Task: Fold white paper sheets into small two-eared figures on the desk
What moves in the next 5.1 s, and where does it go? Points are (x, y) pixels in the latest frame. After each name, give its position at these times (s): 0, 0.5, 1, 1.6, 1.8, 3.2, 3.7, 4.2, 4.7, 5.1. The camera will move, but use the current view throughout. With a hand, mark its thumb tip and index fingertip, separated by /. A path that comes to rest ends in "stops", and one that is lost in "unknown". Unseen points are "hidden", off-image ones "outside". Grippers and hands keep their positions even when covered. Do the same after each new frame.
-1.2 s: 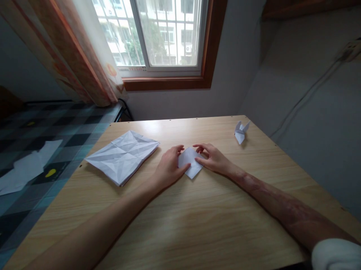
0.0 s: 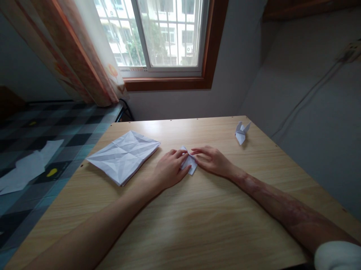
small folded white paper: (189, 160) (188, 163) (187, 162) (182, 157) (182, 156) (186, 158) (185, 159) (186, 161) (186, 157) (187, 157)
left hand: (190, 166)/(191, 158) (189, 166)/(189, 152) (188, 167)/(188, 151) (184, 161)/(177, 145) (184, 160)/(176, 146) (181, 160)/(186, 150) (183, 162)/(186, 151) (187, 173)/(192, 158) (186, 166)/(187, 165) (184, 162)/(183, 164)
right hand: (196, 160)/(190, 152) (195, 165)/(188, 165) (195, 166)/(185, 159) (198, 166)/(187, 163) (197, 164)/(188, 162) (196, 167)/(187, 163) (194, 170)/(185, 161) (192, 170)/(189, 164) (193, 167)/(191, 165) (194, 161)/(195, 163)

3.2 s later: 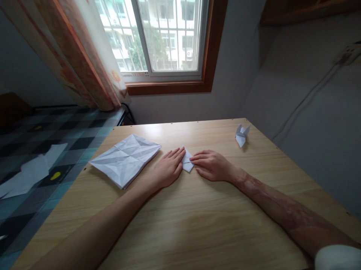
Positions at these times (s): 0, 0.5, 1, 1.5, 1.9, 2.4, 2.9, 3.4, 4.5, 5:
left hand: (182, 163)/(187, 152) (184, 165)/(187, 154) (188, 175)/(193, 161) (187, 169)/(189, 168) (185, 165)/(184, 167) (183, 164)/(189, 159) (184, 170)/(191, 168) (186, 169)/(188, 172) (184, 172)/(187, 175) (178, 158)/(181, 156)
right hand: (198, 170)/(189, 166) (196, 173)/(186, 164) (194, 173)/(190, 166) (195, 169)/(192, 167) (195, 164)/(196, 165) (196, 162)/(191, 160) (197, 167)/(188, 166) (197, 171)/(187, 169) (198, 168)/(188, 166) (198, 163)/(191, 164)

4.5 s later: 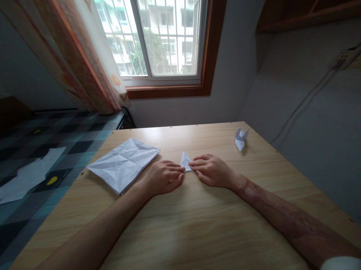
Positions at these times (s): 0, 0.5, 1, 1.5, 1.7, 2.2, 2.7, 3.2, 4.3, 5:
left hand: (183, 176)/(185, 179) (177, 163)/(180, 160) (186, 175)/(184, 167) (180, 166)/(184, 160) (179, 166)/(182, 169) (183, 169)/(184, 164) (188, 175)/(181, 167) (183, 172)/(185, 172) (174, 166)/(176, 162) (173, 158)/(170, 159)
right hand: (197, 172)/(187, 170) (197, 167)/(190, 169) (193, 174)/(188, 166) (199, 168)/(191, 160) (198, 168)/(193, 158) (195, 169)/(194, 157) (196, 172)/(192, 160) (197, 170)/(193, 162) (194, 180)/(183, 171) (194, 181)/(186, 174)

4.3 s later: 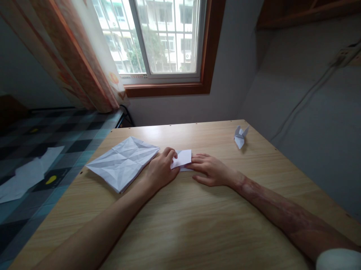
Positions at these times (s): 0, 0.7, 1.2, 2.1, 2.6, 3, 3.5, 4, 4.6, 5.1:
small folded white paper: (183, 160) (181, 159) (181, 159) (177, 160) (177, 161) (180, 163) (184, 165) (187, 170) stops
left hand: (174, 165)/(176, 160) (172, 156)/(169, 158) (176, 155)/(176, 155) (169, 151)/(169, 149) (164, 148)/(167, 148) (174, 150)/(170, 146) (181, 162)/(178, 154) (187, 170)/(184, 163) (185, 165)/(185, 157) (185, 165)/(182, 152)
right hand: (194, 178)/(183, 169) (194, 179)/(185, 172) (194, 182)/(186, 173) (196, 185)/(185, 178) (196, 182)/(185, 178) (196, 184)/(185, 178) (195, 178)/(187, 173) (193, 172)/(185, 161) (192, 176)/(183, 163) (192, 175)/(184, 164)

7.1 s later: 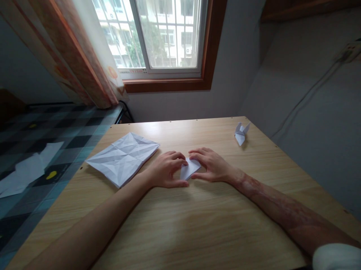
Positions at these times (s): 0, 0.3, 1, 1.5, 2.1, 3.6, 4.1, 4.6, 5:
small folded white paper: (190, 169) (186, 168) (187, 165) (190, 168) (191, 165) (189, 159) (189, 164) (189, 166) (187, 162)
left hand: (189, 186)/(190, 168) (188, 187)/(185, 168) (182, 168)/(183, 169) (187, 168)/(181, 170) (190, 189)/(193, 169) (180, 158)/(181, 158) (181, 166)/(181, 163) (182, 171)/(189, 165) (186, 177)/(185, 163)
right hand: (192, 179)/(189, 161) (192, 172)/(192, 164) (193, 169)/(194, 166) (195, 163)/(199, 168) (197, 159)/(190, 148) (200, 155)/(196, 152) (196, 159)/(194, 162) (193, 167)/(193, 166) (191, 175)/(190, 164)

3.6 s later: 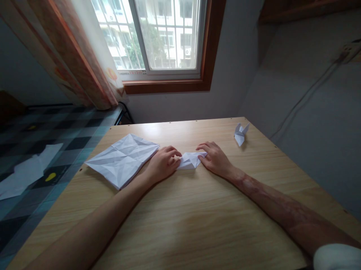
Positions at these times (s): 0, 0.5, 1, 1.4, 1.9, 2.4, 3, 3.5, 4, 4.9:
small folded white paper: (190, 160) (189, 165) (189, 167) (187, 163) (187, 160) (188, 160) (189, 160) (190, 163) (190, 165) (188, 159)
left hand: (180, 159)/(181, 159) (181, 167)/(181, 164) (182, 172)/(190, 165) (186, 178)/(185, 163) (188, 179)/(188, 167) (184, 180)/(189, 168) (181, 171)/(184, 172) (184, 166)/(188, 161) (181, 161)/(185, 161) (180, 159)/(180, 162)
right hand: (200, 156)/(196, 153) (196, 160)/(194, 162) (193, 167)/(193, 167) (191, 176)/(190, 165) (193, 169)/(189, 162) (194, 170)/(189, 162) (192, 173)/(190, 162) (200, 161)/(192, 162) (201, 158)/(204, 161) (197, 166)/(183, 163)

